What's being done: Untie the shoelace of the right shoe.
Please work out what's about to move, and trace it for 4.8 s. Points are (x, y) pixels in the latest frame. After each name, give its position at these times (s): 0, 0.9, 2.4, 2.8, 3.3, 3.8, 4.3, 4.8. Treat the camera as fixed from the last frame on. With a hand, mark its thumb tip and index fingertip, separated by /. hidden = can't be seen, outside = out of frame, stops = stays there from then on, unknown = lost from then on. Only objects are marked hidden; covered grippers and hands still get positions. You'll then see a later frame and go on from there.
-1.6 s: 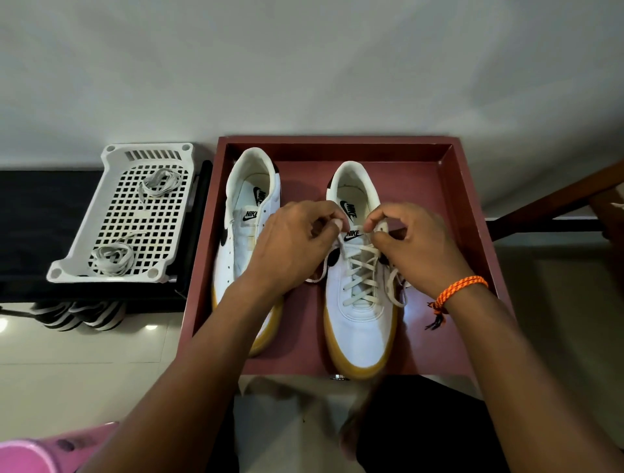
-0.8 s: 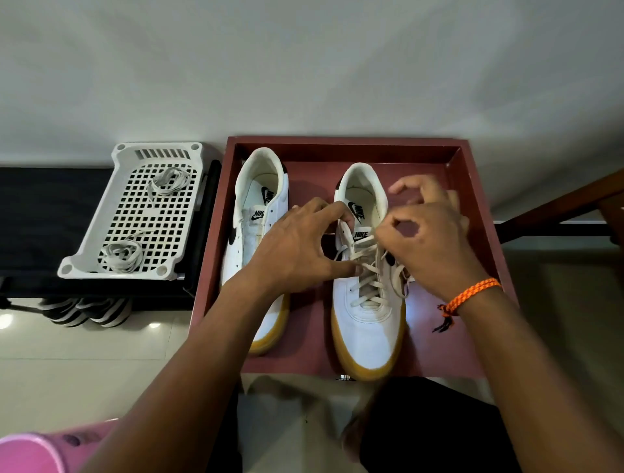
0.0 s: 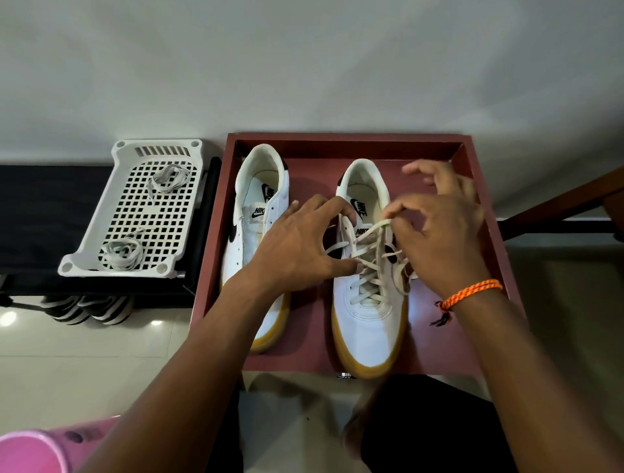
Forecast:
white shoelace: (371, 254) (366, 274) (374, 255) (367, 274) (365, 274) (374, 258) (406, 272) (376, 275)
left hand: (367, 264)/(355, 220) (367, 260)/(354, 218) (367, 263)/(352, 218) (369, 263)/(354, 221) (368, 263)/(354, 220) (363, 261)/(350, 219) (368, 257)/(364, 224) (374, 244)/(371, 242)
right hand: (391, 219)/(382, 221) (363, 245)/(356, 253) (386, 220)/(386, 229) (361, 241)/(358, 248) (361, 244)/(355, 248) (393, 212)/(389, 224) (490, 188)/(470, 190) (375, 254)/(368, 213)

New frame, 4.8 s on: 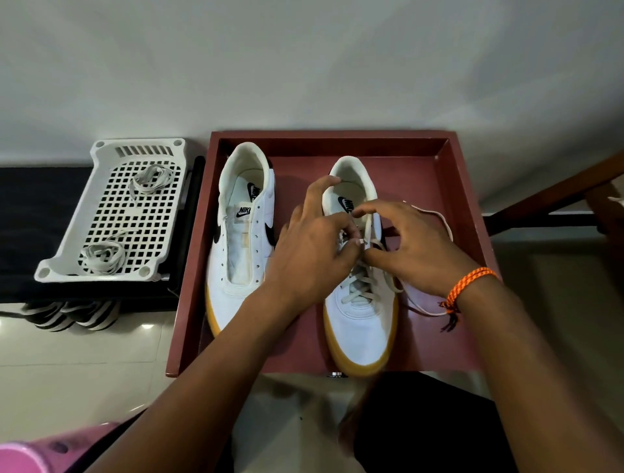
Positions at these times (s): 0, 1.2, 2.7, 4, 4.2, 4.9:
white shoelace: (363, 273) (352, 255) (343, 250) (343, 268) (348, 270) (348, 270)
white Nike sneaker: (358, 275) (349, 272) (345, 273) (344, 273) (344, 274) (349, 273)
left hand: (360, 242)/(358, 240) (337, 208)/(342, 221) (308, 192)/(315, 182) (316, 214)/(312, 194) (329, 210)/(333, 187) (311, 226)/(339, 214)
right hand: (361, 252)/(354, 210) (356, 253)/(364, 221) (355, 256)/(364, 224) (355, 252)/(362, 223) (358, 242)/(363, 222) (379, 235)/(360, 217)

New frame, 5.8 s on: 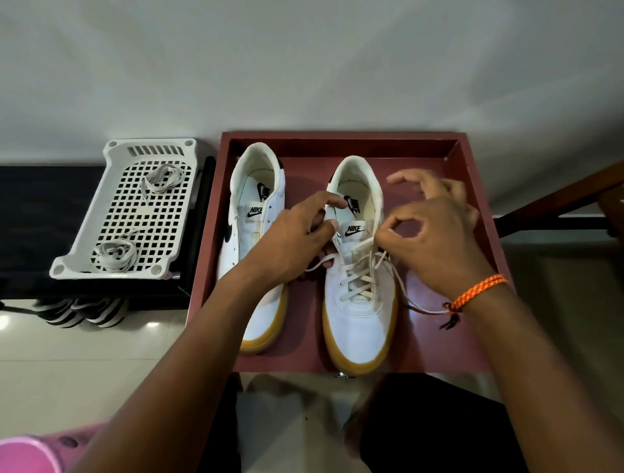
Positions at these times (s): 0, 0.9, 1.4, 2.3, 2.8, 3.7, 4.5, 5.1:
white shoelace: (361, 265) (344, 266) (346, 273) (359, 263) (359, 265) (346, 270) (358, 263) (377, 266)
left hand: (331, 218)/(343, 201) (338, 218)/(346, 191) (335, 215)/(337, 185) (336, 215)/(332, 184) (338, 218)/(341, 190) (333, 216)/(345, 192) (332, 218)/(341, 190) (330, 217)/(339, 190)
right hand: (373, 233)/(378, 238) (345, 259)/(345, 267) (350, 248)/(345, 260) (375, 226)/(366, 231) (373, 230)/(373, 239) (348, 252)/(341, 260) (372, 227)/(370, 234) (431, 190)/(422, 205)

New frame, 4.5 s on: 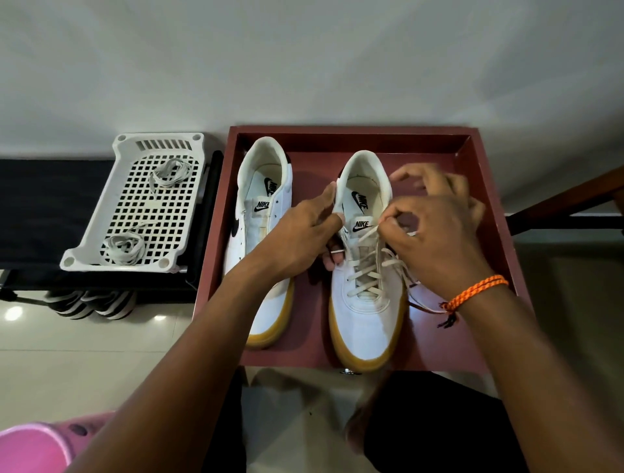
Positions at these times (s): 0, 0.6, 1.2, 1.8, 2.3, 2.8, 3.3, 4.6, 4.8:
white shoelace: (367, 259) (385, 262) (377, 275) (380, 264) (370, 264) (372, 262) (376, 265) (375, 264) (369, 261)
left hand: (340, 213)/(350, 185) (338, 212)/(348, 185) (358, 283)/(377, 253) (365, 255)/(375, 250) (330, 232)/(338, 232) (335, 223)/(346, 224) (364, 239)/(365, 237) (362, 234)/(363, 236) (339, 221)/(350, 215)
right hand: (381, 223)/(379, 230) (443, 185)/(433, 201) (384, 287)/(385, 221) (369, 274)/(370, 211) (369, 277)/(375, 214) stops

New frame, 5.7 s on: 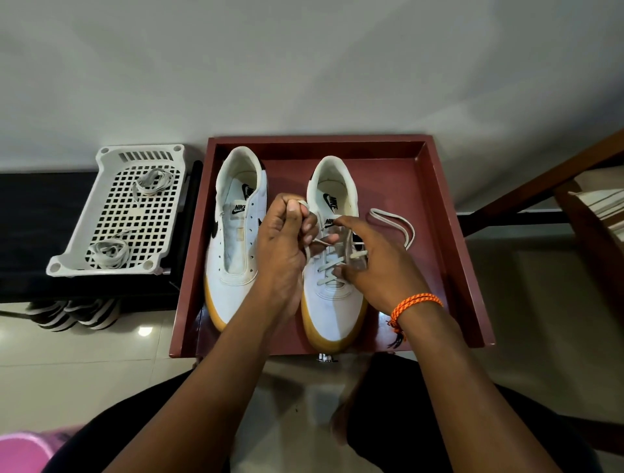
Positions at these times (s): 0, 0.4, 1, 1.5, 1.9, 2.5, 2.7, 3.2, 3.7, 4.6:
left hand: (296, 202)/(310, 216) (293, 210)/(301, 219) (331, 231)/(307, 231) (308, 234)/(303, 247) (315, 232)/(314, 234) (304, 235)/(298, 249) (310, 236)/(308, 245) (310, 234)/(315, 238) (308, 237)/(314, 243) (308, 237)/(311, 244)
right hand: (338, 268)/(339, 213) (336, 268)/(338, 214) (340, 242)/(331, 240) (328, 256)/(325, 269) (355, 229)/(350, 244) (340, 239)/(341, 254) (360, 231)/(344, 225) (362, 227)/(353, 238) (356, 229)/(357, 248) (333, 251)/(337, 268)

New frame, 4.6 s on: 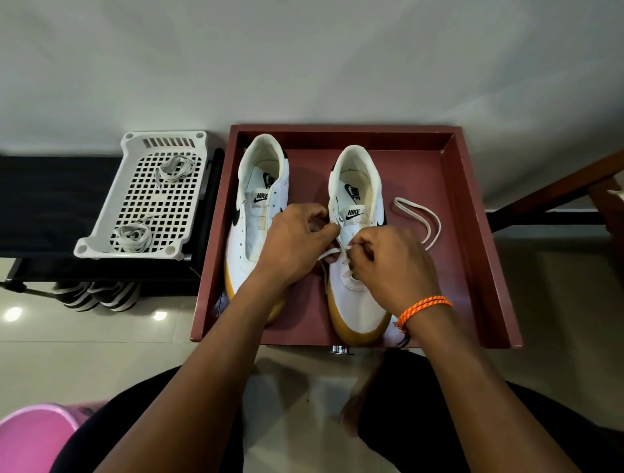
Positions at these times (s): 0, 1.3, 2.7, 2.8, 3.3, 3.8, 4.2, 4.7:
white shoelace: (346, 256) (360, 255) (393, 251) (395, 251) (364, 246) (353, 227) (343, 245) (348, 261)
left hand: (331, 227)/(333, 235) (329, 228)/(338, 232) (362, 237)/(370, 242) (369, 243)/(371, 243) (356, 230)/(361, 232) (266, 179)/(269, 185) (316, 198)/(323, 197) (320, 209)/(341, 197)
right hand: (356, 243)/(360, 260) (384, 224)/(369, 231) (434, 217)/(416, 219) (439, 217)/(419, 218) (389, 237)/(378, 208) (440, 224)/(441, 244) (334, 258)/(332, 247) (374, 240)/(349, 228)

